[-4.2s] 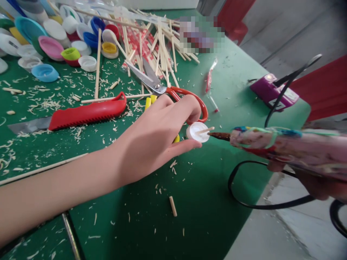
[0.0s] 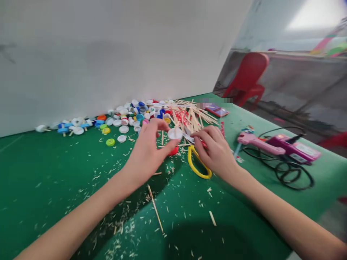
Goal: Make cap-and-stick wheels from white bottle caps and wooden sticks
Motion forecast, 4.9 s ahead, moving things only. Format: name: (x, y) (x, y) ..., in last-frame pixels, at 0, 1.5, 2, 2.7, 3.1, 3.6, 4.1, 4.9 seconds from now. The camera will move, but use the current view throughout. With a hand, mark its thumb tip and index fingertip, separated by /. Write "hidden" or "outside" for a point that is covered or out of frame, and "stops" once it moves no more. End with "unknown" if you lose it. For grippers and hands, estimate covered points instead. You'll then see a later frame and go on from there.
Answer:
wooden stick: (155, 174) (155, 174) (155, 174) (142, 173) (122, 181) (97, 188) (105, 197) (122, 194)
red utility knife: (171, 151) (171, 151) (171, 151) (171, 151) (171, 151) (155, 158) (157, 163) (161, 167)
left hand: (177, 139)/(169, 132) (58, 125)/(55, 126) (97, 126)/(94, 139) (127, 179)/(127, 184) (106, 199)/(114, 187) (101, 201)/(102, 185) (106, 197)/(112, 200) (123, 179)/(122, 172)
right hand: (199, 138)/(193, 138) (194, 164)/(189, 162) (191, 169)/(186, 170) (190, 171)/(186, 173) (178, 158)/(175, 150) (164, 159)/(164, 156) (167, 159)/(168, 158) (161, 167)/(164, 158)

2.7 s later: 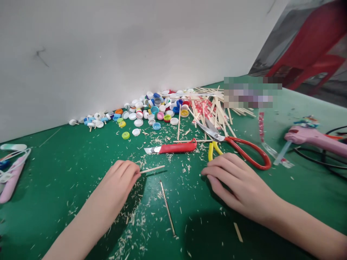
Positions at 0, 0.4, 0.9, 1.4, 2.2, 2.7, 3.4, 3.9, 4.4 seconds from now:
wooden stick: (151, 170) (132, 176) (111, 180) (119, 189) (132, 174) (129, 175) (128, 171) (127, 178) (126, 179)
red utility knife: (172, 148) (172, 148) (170, 155) (172, 159) (171, 159) (167, 158) (154, 189) (154, 188) (153, 191)
left hand: (137, 174)/(138, 178) (118, 190)/(126, 179) (113, 192)/(114, 177) (116, 189)/(122, 192) (132, 174)/(132, 166) (131, 174)/(128, 167) (131, 172)/(132, 162) (126, 177)/(128, 173) (124, 174)/(126, 177)
right hand: (208, 173)/(202, 174) (193, 156)/(190, 147) (177, 156)/(177, 153) (180, 156)/(182, 155) (174, 164)/(178, 154) (167, 168)/(169, 157) (175, 179)/(148, 178) (163, 192)/(149, 176) (162, 197)/(149, 179)

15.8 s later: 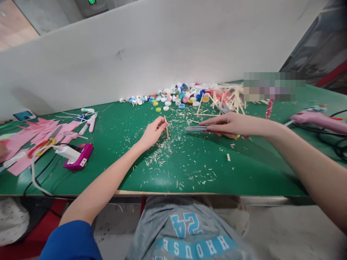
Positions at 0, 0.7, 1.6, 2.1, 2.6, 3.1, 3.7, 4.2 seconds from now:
red utility knife: (209, 129) (183, 137) (182, 138) (181, 137) (182, 136) (182, 135) (182, 140) (182, 139)
right hand: (205, 129)/(199, 127) (190, 138)/(179, 133) (188, 139)/(178, 134) (189, 139)/(178, 134) (188, 139)/(178, 133) (188, 138)/(178, 132) (188, 141)/(177, 136) (188, 140)/(177, 135)

